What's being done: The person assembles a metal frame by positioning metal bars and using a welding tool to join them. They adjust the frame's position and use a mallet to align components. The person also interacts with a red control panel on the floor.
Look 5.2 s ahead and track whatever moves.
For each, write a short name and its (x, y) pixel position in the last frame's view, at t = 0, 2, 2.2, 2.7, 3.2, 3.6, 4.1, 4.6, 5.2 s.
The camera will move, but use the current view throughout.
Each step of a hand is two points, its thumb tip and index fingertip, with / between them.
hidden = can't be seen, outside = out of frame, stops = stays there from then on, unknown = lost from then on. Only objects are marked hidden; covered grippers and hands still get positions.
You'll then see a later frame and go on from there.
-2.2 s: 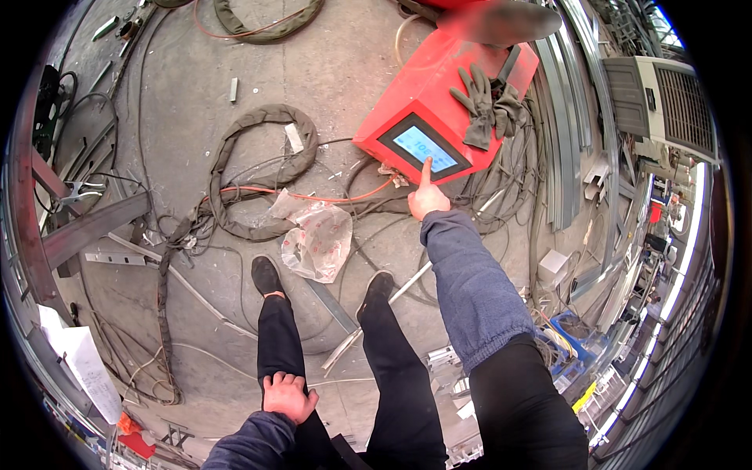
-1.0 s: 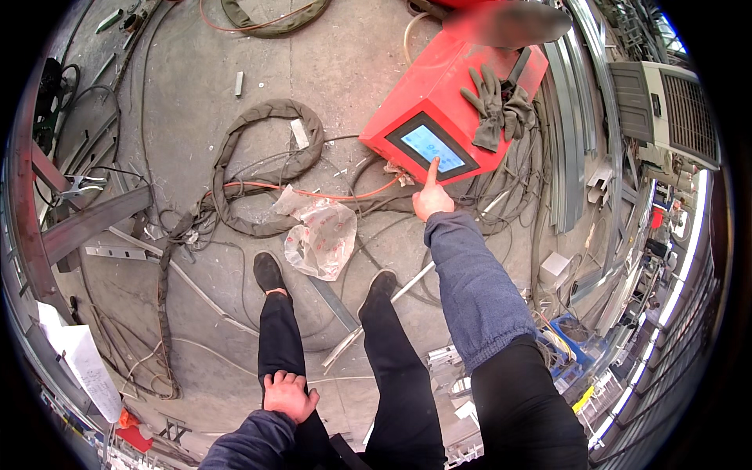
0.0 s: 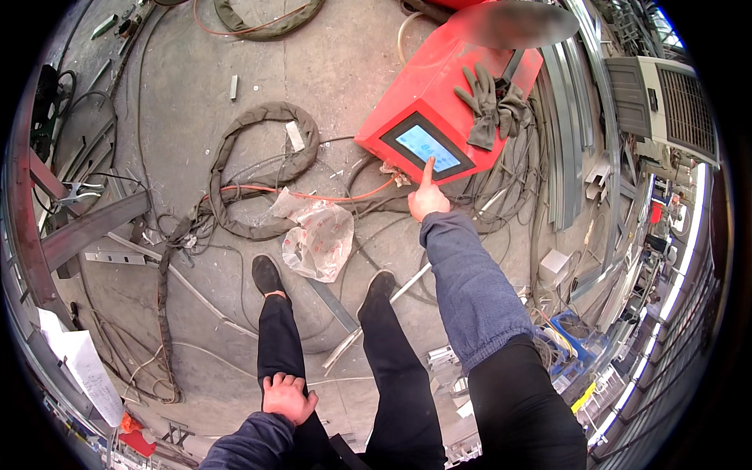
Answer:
right hand: (413, 195)/(439, 157) (416, 194)/(438, 158) (414, 194)/(438, 158) (415, 194)/(438, 158) (412, 193)/(437, 160) (407, 193)/(433, 162) (377, 297)/(378, 273) (415, 187)/(443, 156) (415, 190)/(440, 160)

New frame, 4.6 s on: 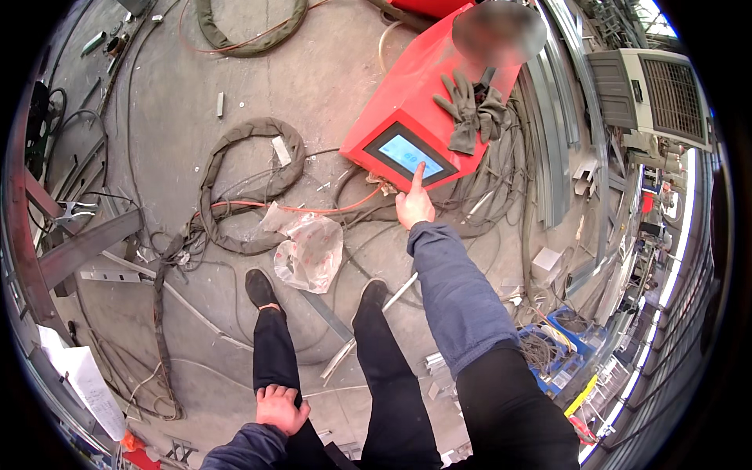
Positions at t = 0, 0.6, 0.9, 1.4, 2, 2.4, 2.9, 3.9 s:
left hand: (306, 404)/(294, 394) (306, 403)/(295, 393) (307, 403)/(296, 393) (332, 403)/(318, 390) outside outside outside (123, 462)/(127, 460)
right hand: (401, 195)/(427, 163) (401, 198)/(424, 167) (401, 200)/(425, 170) (379, 393)/(370, 375) (301, 437)/(309, 409) outside unknown

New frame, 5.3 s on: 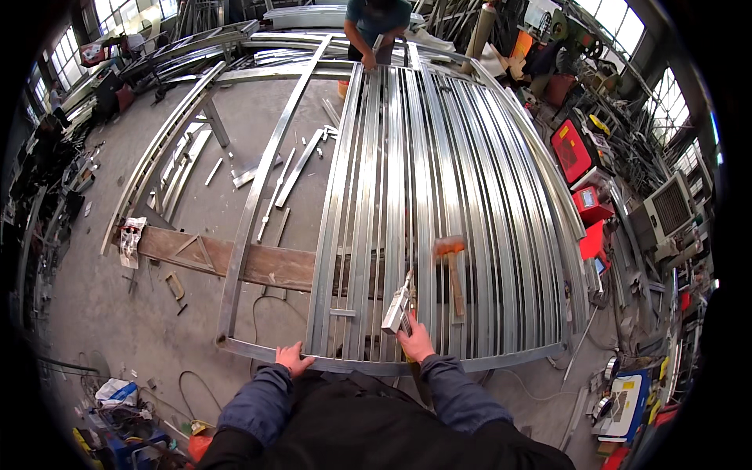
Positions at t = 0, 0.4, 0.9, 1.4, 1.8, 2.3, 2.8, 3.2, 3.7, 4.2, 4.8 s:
silver welding gun with yellow grip: (397, 308) (388, 304) (380, 295) (380, 295) (380, 295) (380, 295) (380, 295) (380, 295) (380, 295) (380, 295) (384, 302)
left hand: (314, 359)/(299, 343) (314, 361)/(300, 345) (323, 355)/(308, 342) (323, 353)/(311, 342) (324, 352)/(313, 341) (324, 352)/(312, 341) (329, 356)/(314, 340) (329, 362)/(313, 341) (326, 370)/(317, 346) (316, 355)/(305, 346) (315, 352)/(304, 349)
right hand: (397, 333)/(408, 311) (386, 324)/(403, 308) (368, 325)/(371, 307) (351, 320)/(352, 313) (351, 307)/(353, 300) (345, 317)/(345, 310) (334, 305)/(327, 297) (270, 329)/(269, 328) (295, 348)/(290, 340) (405, 339)/(411, 320) (388, 331)/(402, 307)

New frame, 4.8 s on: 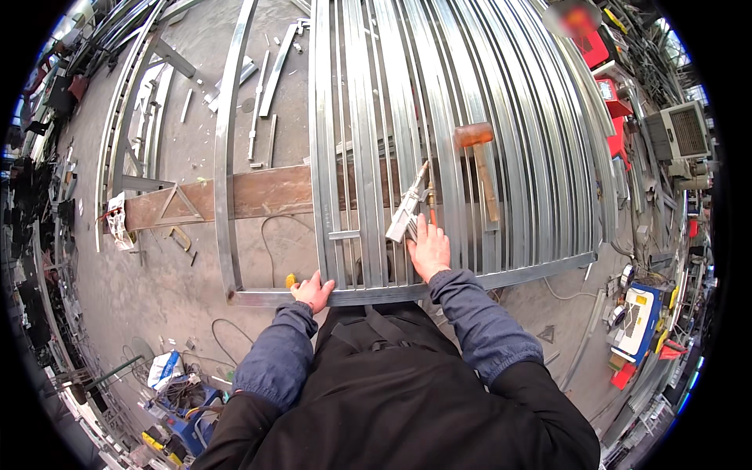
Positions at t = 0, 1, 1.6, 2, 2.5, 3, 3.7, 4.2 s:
short metal spacer block: (344, 235) (344, 235) (344, 235) (338, 239) (350, 212) (351, 224) (348, 219) (362, 220)
right hand: (410, 245)/(423, 215) (417, 241)/(431, 211) (355, 240)/(355, 229) (354, 243)/(350, 235) (367, 211)/(365, 207) (358, 222)/(358, 215) (359, 220)/(359, 214) (368, 228)/(362, 209)

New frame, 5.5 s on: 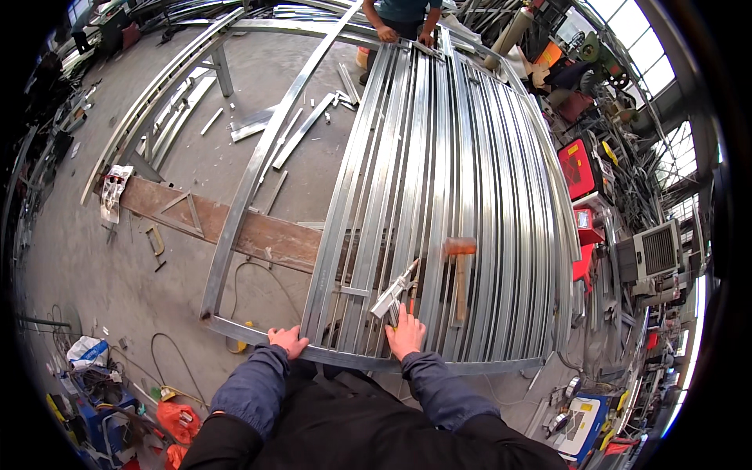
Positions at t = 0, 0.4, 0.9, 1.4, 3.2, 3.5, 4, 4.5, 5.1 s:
silver welding gun with yellow grip: (389, 298) (408, 303) (362, 367) (347, 377) (349, 381) (349, 381) (334, 376) stops
left hand: (306, 341)/(298, 332) (309, 339)/(299, 330) (302, 341)/(300, 329) (304, 347)/(300, 330) (328, 389)/(337, 360) (320, 393)/(337, 361) (314, 386)/(319, 355) (311, 386)/(314, 354) (308, 389)/(314, 354)
right hand: (387, 328)/(404, 305) (405, 329)/(422, 304) (382, 391)/(376, 366) (371, 402)/(361, 380) (368, 403)/(361, 387) (367, 404)/(361, 387) (353, 397)/(346, 381) stops

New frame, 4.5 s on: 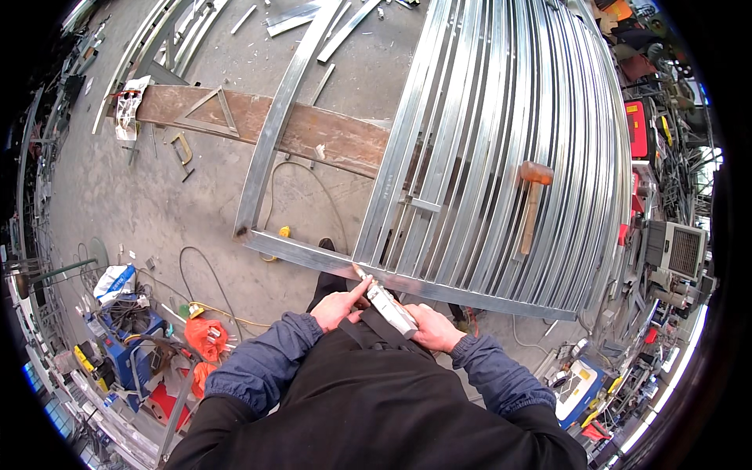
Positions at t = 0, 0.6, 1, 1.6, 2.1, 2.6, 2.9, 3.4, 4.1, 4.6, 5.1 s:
silver welding gun with yellow grip: (391, 311) (391, 310) (389, 310) (444, 287) (473, 184) (481, 186) stops
orange mallet with wooden handle: (533, 197) (533, 197) (533, 197) (533, 197) (533, 197) (534, 201) (527, 196) (559, 223) stops
long galvanized metal bar: (518, 113) (518, 113) (518, 113) (518, 113) (518, 113) (518, 113) (518, 113) (518, 113) (518, 113) (518, 113) (489, 60)
left hand: (362, 314)/(368, 276) (357, 316)/(367, 275) (356, 315)/(366, 276) (356, 304)/(369, 274) (327, 295)/(334, 277) (321, 288)/(324, 269) (323, 282)/(323, 264) (310, 287)/(307, 277) (312, 290)/(305, 275) (341, 245)/(338, 227) (450, 161)/(458, 170)
right hand: (404, 330)/(399, 310) (404, 330)/(400, 309) (404, 330)/(399, 310) (441, 308)/(446, 274) (445, 207)/(470, 193) (520, 250)/(533, 247) (509, 233)/(525, 230) (538, 246)/(544, 249) (506, 229)/(522, 229) (510, 216)/(538, 200) (436, 152)/(436, 148)

